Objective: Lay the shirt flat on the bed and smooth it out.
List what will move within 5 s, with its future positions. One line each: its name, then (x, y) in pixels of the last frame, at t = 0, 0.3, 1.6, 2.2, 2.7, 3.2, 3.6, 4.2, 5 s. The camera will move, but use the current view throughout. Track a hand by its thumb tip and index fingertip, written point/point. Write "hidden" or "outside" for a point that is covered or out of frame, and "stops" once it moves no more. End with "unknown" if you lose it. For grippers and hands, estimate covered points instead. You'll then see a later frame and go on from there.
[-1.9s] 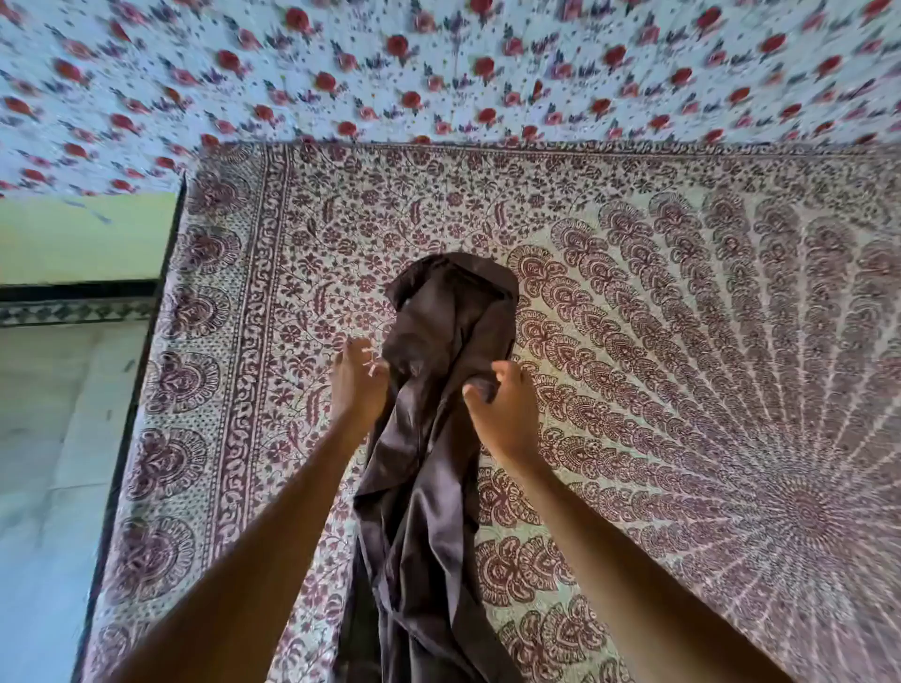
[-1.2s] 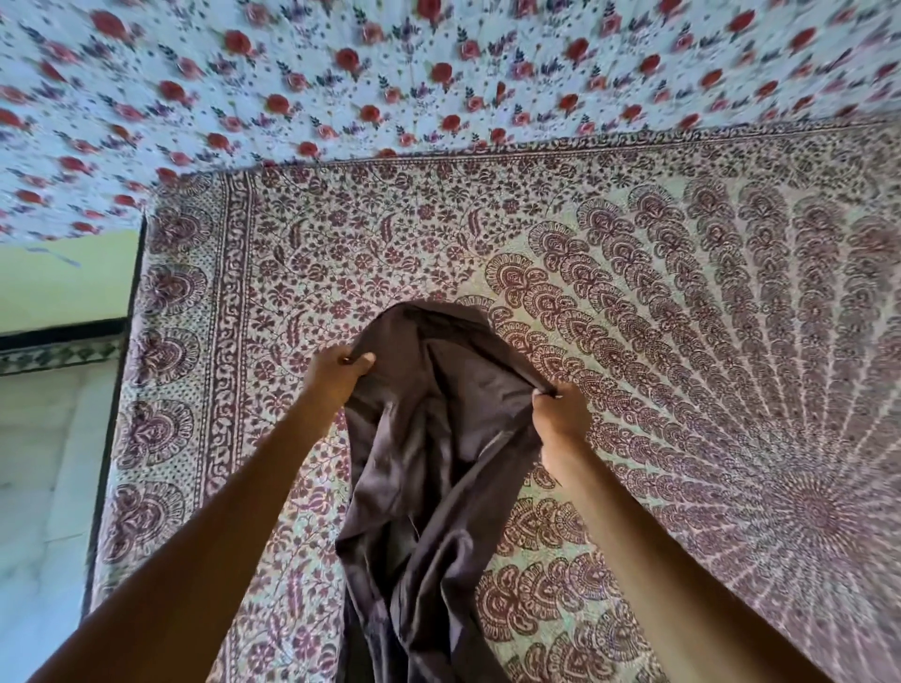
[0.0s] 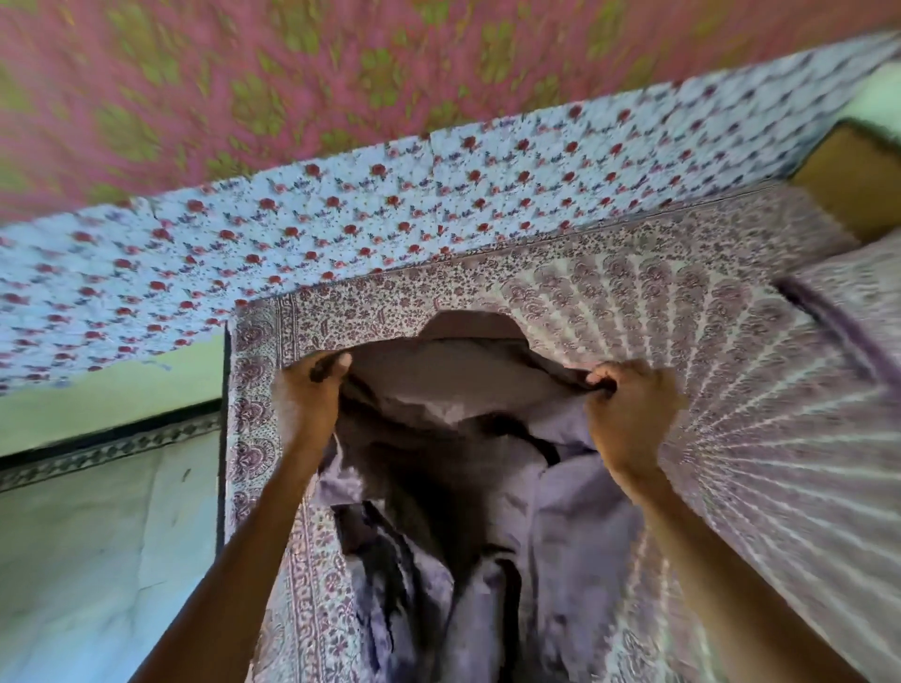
dark brown long-sleeved shirt: (479, 521) (609, 594) outside (672, 505) (618, 446) (611, 449) (604, 449) (617, 443) (634, 437)
left hand: (350, 352)/(343, 356) (413, 343)/(401, 344) (724, 495)/(732, 486) (574, 370)/(570, 369) (532, 346)/(528, 347) (581, 357)/(556, 359) (572, 354)/(546, 338) (645, 383)/(637, 360) (619, 359)/(616, 344)
right hand: (609, 398)/(590, 378) (889, 417)/(872, 441) outside (747, 397)/(741, 387) (675, 358)/(670, 344) (602, 346)/(616, 352) (614, 344)/(623, 341) (680, 380)/(697, 362) (666, 357)/(660, 350)

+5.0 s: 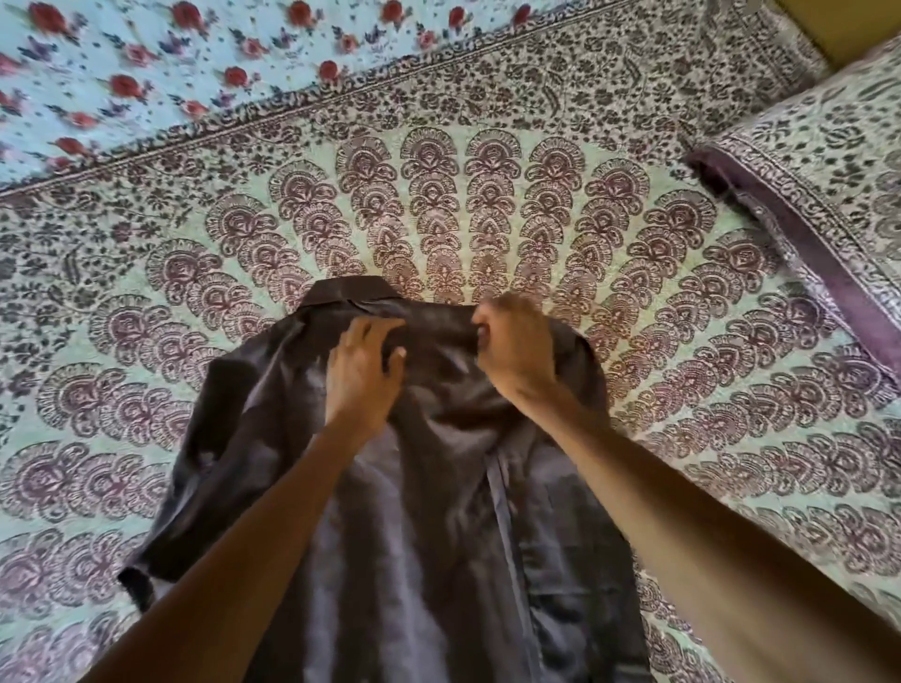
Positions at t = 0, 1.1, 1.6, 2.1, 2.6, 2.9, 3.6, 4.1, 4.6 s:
dark brown long-sleeved shirt: (415, 514) (361, 512) (363, 525) (369, 583) (395, 612) (406, 638) (375, 682) outside outside
left hand: (400, 352)/(397, 319) (198, 349)/(183, 373) (220, 397)/(218, 373) (415, 540)/(414, 488) (478, 602)/(472, 528) (513, 678)/(535, 615) outside outside outside
right hand: (488, 335)/(477, 323) (283, 353)/(318, 314) (302, 355)/(330, 325) (486, 563)/(524, 505) (685, 516)/(717, 500) (632, 646)/(621, 633) outside outside outside

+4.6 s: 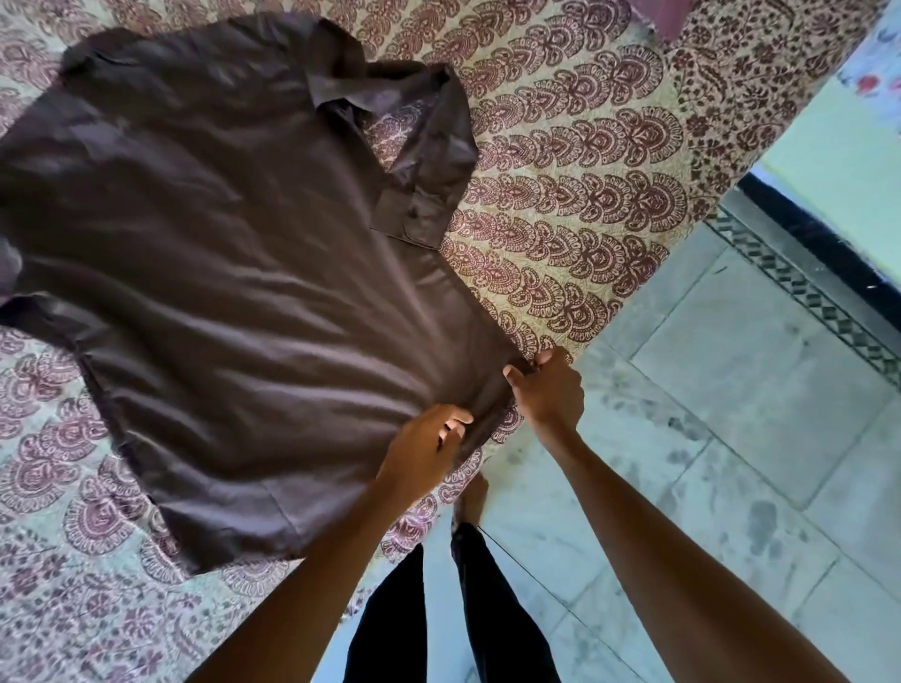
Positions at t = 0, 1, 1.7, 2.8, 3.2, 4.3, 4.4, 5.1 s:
dark brown long-sleeved shirt: (246, 275) (231, 287) (221, 303) (208, 321) (221, 307) (224, 322) (225, 320) (214, 317)
left hand: (455, 430)/(469, 421) (400, 439)/(412, 430) (226, 530)/(219, 527) (308, 527)/(312, 545) (346, 518)/(346, 488) (389, 510)/(372, 489) (398, 520)/(376, 493) (325, 494)/(317, 468)
right hand: (510, 366)/(537, 364) (512, 377)/(513, 366) (281, 556)/(290, 508) (423, 492)/(401, 460) (435, 480)/(438, 474) (399, 492)/(399, 504) (399, 499)/(405, 504) (405, 483)/(405, 465)

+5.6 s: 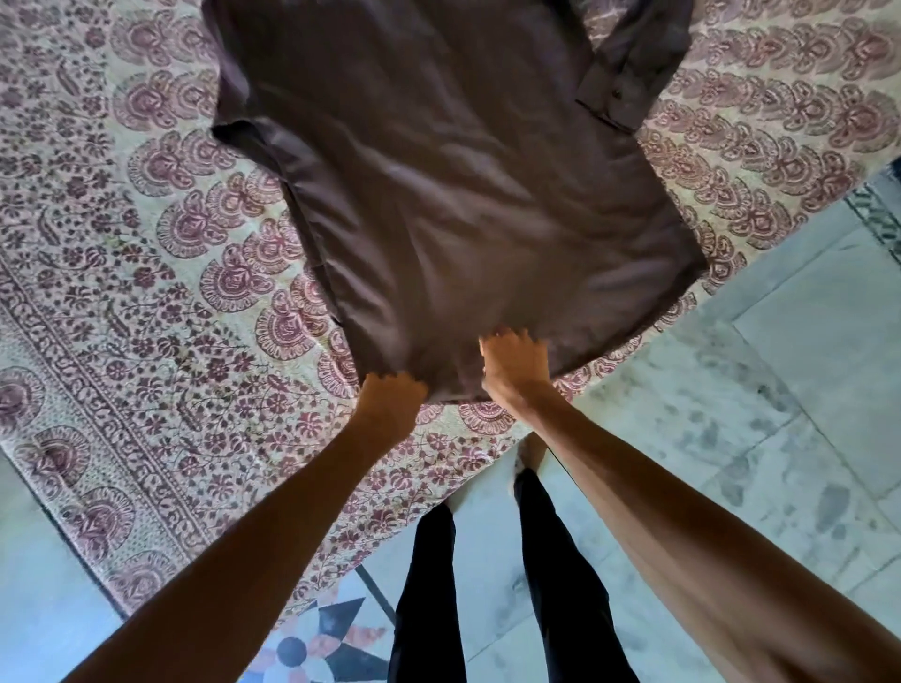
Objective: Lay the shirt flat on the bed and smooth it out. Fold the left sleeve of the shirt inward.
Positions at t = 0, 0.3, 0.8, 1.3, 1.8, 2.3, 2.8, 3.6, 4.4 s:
dark brown long-sleeved shirt: (443, 155) (431, 135) (430, 127) (414, 108) (372, 98) (299, 50) (303, 49) (342, 47) (250, 32)
left hand: (407, 401)/(416, 394) (356, 352)/(356, 346) (308, 261)/(312, 279) (184, 264)/(178, 262) (225, 225)/(207, 227) outside (75, 144)/(61, 118) (75, 99)/(68, 90) outside
right hand: (497, 366)/(488, 348) (447, 364)/(446, 353) (357, 274)/(363, 272) (342, 244)/(349, 247) (174, 128)/(238, 167) (181, 94)/(169, 102) (175, 103)/(158, 84) (195, 66)/(211, 24) (78, 153)/(58, 141)

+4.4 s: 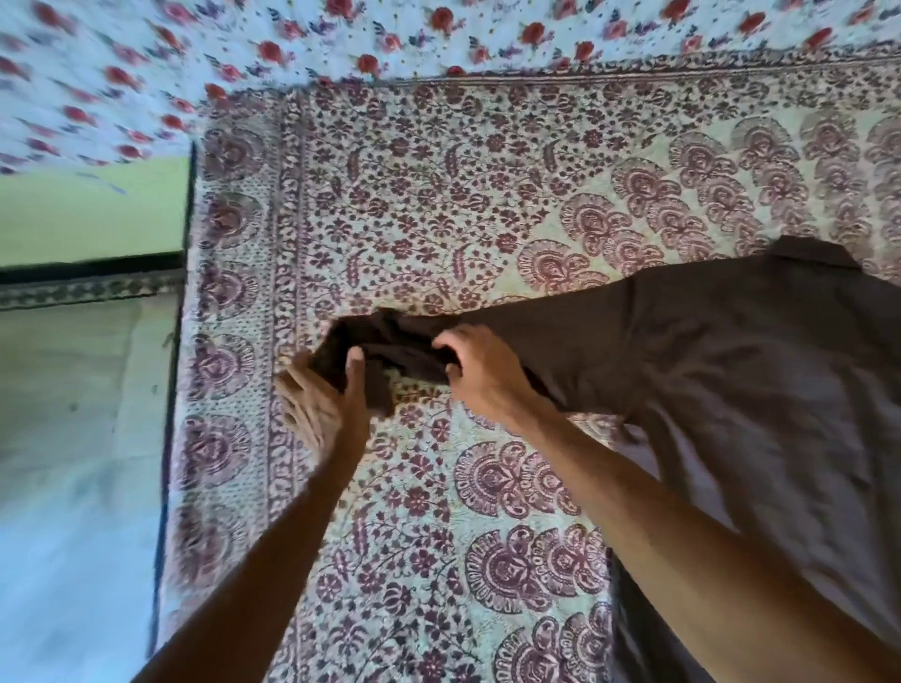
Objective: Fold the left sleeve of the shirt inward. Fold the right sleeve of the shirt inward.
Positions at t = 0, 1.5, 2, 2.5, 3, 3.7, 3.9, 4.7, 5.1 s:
dark brown long-sleeved shirt: (760, 444) (665, 422) (665, 426) (776, 462) (803, 464) (714, 432) (740, 450) outside outside
left hand: (352, 351)/(315, 359) (292, 397)/(257, 399) (227, 390)/(228, 362) (359, 391)/(332, 357) (559, 360)/(539, 322) (323, 389)/(295, 355) (333, 390)/(312, 355) (890, 522)/(900, 511) outside
right hand: (451, 367)/(439, 343) (380, 408)/(355, 385) (375, 441)/(370, 420) (492, 394)/(490, 353) (592, 343)/(608, 311) (453, 366)/(471, 326) (461, 365)/(476, 324) outside outside

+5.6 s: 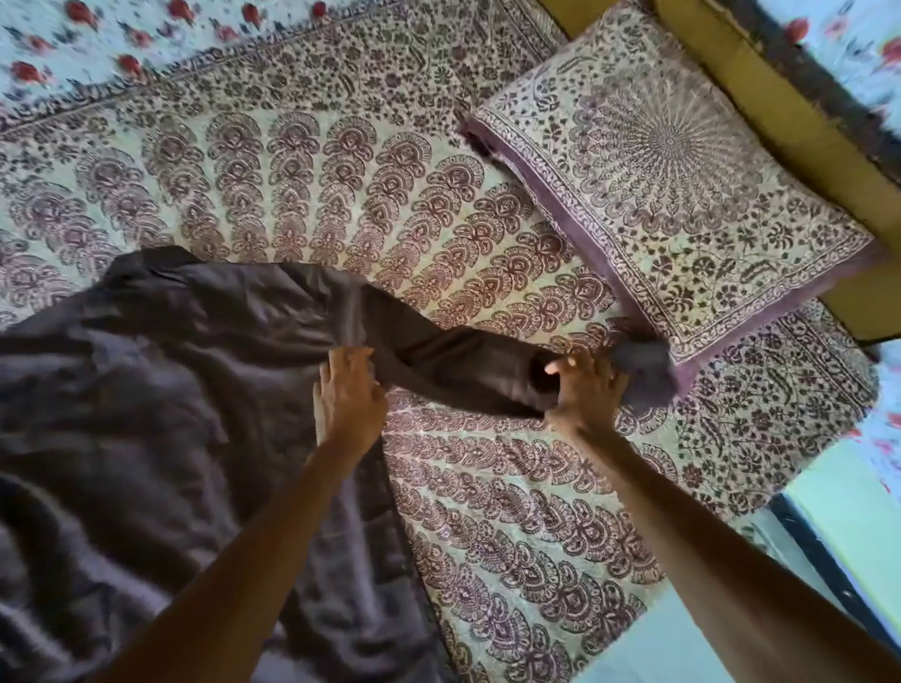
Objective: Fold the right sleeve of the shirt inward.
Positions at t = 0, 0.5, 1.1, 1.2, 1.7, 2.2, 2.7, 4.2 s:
dark brown long-sleeved shirt: (204, 472) (279, 417) (321, 378) (323, 382) (337, 369) (282, 390) (255, 396) (221, 471)
left hand: (374, 391)/(370, 357) (473, 350)/(455, 354) (506, 339)/(496, 299) (490, 330)/(487, 287) (511, 322)/(483, 284) (398, 328)/(399, 293) (378, 326)/(351, 299) (335, 391)/(342, 382)
right hand: (548, 403)/(554, 368) (597, 364)/(608, 351) (662, 290)/(678, 287) (656, 295)/(681, 288) (676, 290)/(697, 288) (526, 321)/(510, 293) (443, 329)/(454, 294) (425, 402)/(417, 397)

